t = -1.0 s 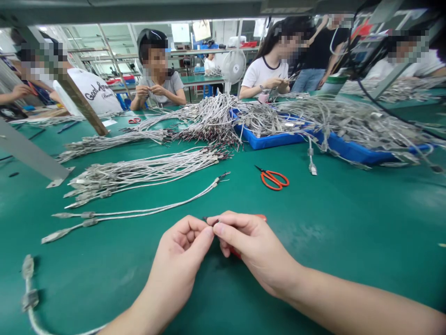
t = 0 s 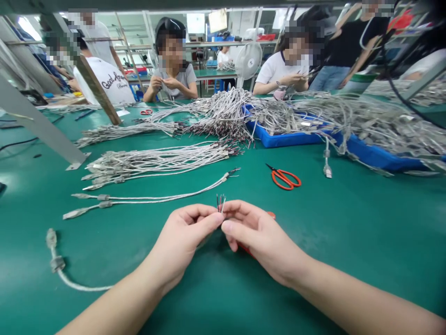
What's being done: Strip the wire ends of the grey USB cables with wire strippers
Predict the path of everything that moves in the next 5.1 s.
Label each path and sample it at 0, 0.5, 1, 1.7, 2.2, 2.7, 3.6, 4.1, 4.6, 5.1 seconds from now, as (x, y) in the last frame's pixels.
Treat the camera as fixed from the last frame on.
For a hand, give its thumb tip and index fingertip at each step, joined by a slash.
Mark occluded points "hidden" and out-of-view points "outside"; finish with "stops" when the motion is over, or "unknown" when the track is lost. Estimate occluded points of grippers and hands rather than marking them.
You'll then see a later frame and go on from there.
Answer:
grey USB cable with ferrite bead: (108, 288) (67, 296) (64, 295) (135, 265) (142, 269) (125, 283) (115, 286) (108, 288) (115, 284) (166, 206)
left hand: (224, 213)/(222, 222) (214, 210)/(210, 227) (211, 209)/(205, 222) (229, 225)/(232, 249) (231, 224)/(230, 246) (224, 220)/(235, 231) (220, 213)/(217, 227) (220, 211)/(214, 228) (223, 218)/(225, 225) (144, 212)/(131, 232)
right hand: (219, 221)/(217, 212) (210, 233)/(209, 238) (210, 237)/(214, 240) (228, 210)/(223, 222) (239, 198)/(231, 206) (229, 209)/(225, 216) (235, 202)/(220, 211) (235, 202)/(222, 211) (239, 187)/(238, 192) (274, 157)/(276, 160)

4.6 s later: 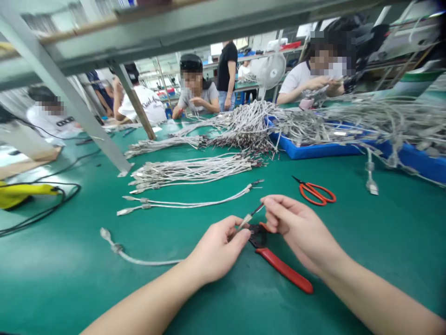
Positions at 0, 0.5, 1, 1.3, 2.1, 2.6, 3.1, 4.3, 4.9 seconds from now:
grey USB cable with ferrite bead: (171, 262) (200, 207) (196, 172) stops
left hand: (248, 228)/(249, 235) (180, 214)/(168, 230) (190, 182)/(191, 174) (218, 206)/(217, 202) (254, 254)/(256, 239) (252, 256)/(251, 256) (253, 260)/(250, 258) (237, 259)/(249, 263) (234, 246)/(238, 254)
right hand: (264, 199)/(263, 204) (300, 171)/(303, 174) (279, 152)/(277, 154) (263, 181)/(262, 187) (263, 242)/(274, 253) (258, 244)/(269, 255) (257, 248)/(269, 256) (252, 261)/(264, 258) (248, 241)/(257, 249)

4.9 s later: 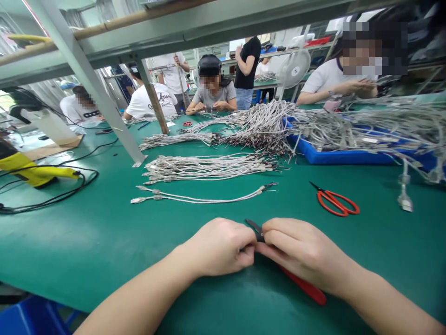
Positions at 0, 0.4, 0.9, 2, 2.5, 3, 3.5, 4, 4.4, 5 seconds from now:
grey USB cable with ferrite bead: (206, 200) (206, 200) (205, 202) (182, 216) (197, 257) (213, 245) (211, 245) (213, 245) (212, 243) (209, 246)
left hand: (246, 246)/(249, 255) (237, 223)/(234, 228) (194, 202)/(198, 205) (174, 219)/(169, 215) (271, 208)/(273, 221) (268, 224)/(271, 241) (266, 225)/(273, 242) (268, 227)/(275, 247) (269, 228)/(278, 249) (271, 230)/(265, 252)
right hand: (261, 243)/(271, 252) (265, 235)/(270, 241) (267, 211)/(260, 209) (275, 211)/(259, 202) (281, 204)/(282, 186) (271, 211)/(267, 215) (273, 210)/(272, 218) (273, 213)/(272, 222) (276, 217)/(274, 220) (273, 215)/(274, 228)

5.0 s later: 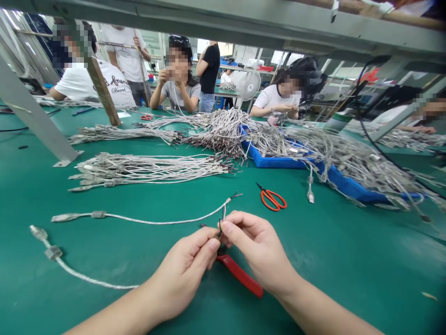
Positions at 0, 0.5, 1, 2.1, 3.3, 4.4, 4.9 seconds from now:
grey USB cable with ferrite bead: (131, 287) (131, 289) (133, 278) (135, 278) (135, 276) (135, 274) (139, 278)
left hand: (220, 237)/(213, 261) (220, 240)/(222, 248) (222, 234)/(226, 252) (223, 235)/(225, 261) (224, 238)/(226, 257) (219, 232)/(220, 242) (219, 225)/(217, 235)
right hand: (222, 221)/(222, 234) (218, 231)/(215, 240) (214, 222)/(216, 234) (215, 224)/(218, 234) (224, 216)/(223, 224) (219, 220)/(222, 233) (220, 218)/(223, 231)

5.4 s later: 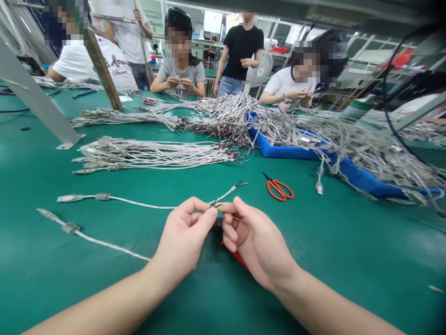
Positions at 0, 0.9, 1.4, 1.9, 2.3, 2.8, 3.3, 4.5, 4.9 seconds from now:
grey USB cable with ferrite bead: (139, 256) (130, 241) (131, 243) (129, 243) (133, 243) (132, 243) (133, 244) stops
left hand: (219, 207)/(213, 217) (214, 221)/(217, 227) (215, 209)/(208, 219) (217, 216)/(213, 224) (218, 210)/(214, 221) (218, 212)/(215, 222) (223, 218)/(225, 230) (222, 213)/(218, 231) (222, 216)/(214, 234)
right hand: (235, 197)/(222, 210) (225, 210)/(224, 221) (229, 206)/(220, 213) (221, 211)/(216, 218) (222, 209)/(218, 216) (221, 208)/(217, 212) (224, 207)/(223, 215) (221, 210)/(219, 217) (222, 213)/(222, 219)

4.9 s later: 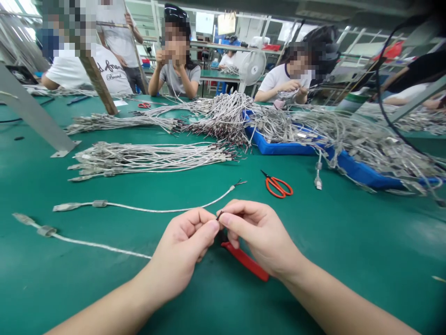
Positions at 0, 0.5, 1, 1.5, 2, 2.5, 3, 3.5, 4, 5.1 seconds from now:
grey USB cable with ferrite bead: (131, 252) (130, 253) (130, 254) (131, 254) (131, 255) (132, 254) (136, 256) (219, 219) (219, 221) (129, 258)
left hand: (219, 217)/(213, 236) (221, 217)/(220, 234) (215, 213)/(215, 228) (218, 214)/(221, 229) (220, 218)/(224, 232) (220, 211)/(213, 231) (223, 216)/(216, 240) unknown
right hand: (220, 214)/(220, 221) (221, 212)/(223, 221) (224, 206)/(219, 213) (218, 211)/(217, 215) (218, 212)/(219, 218) (219, 208)/(219, 215) (218, 212)/(220, 219) stops

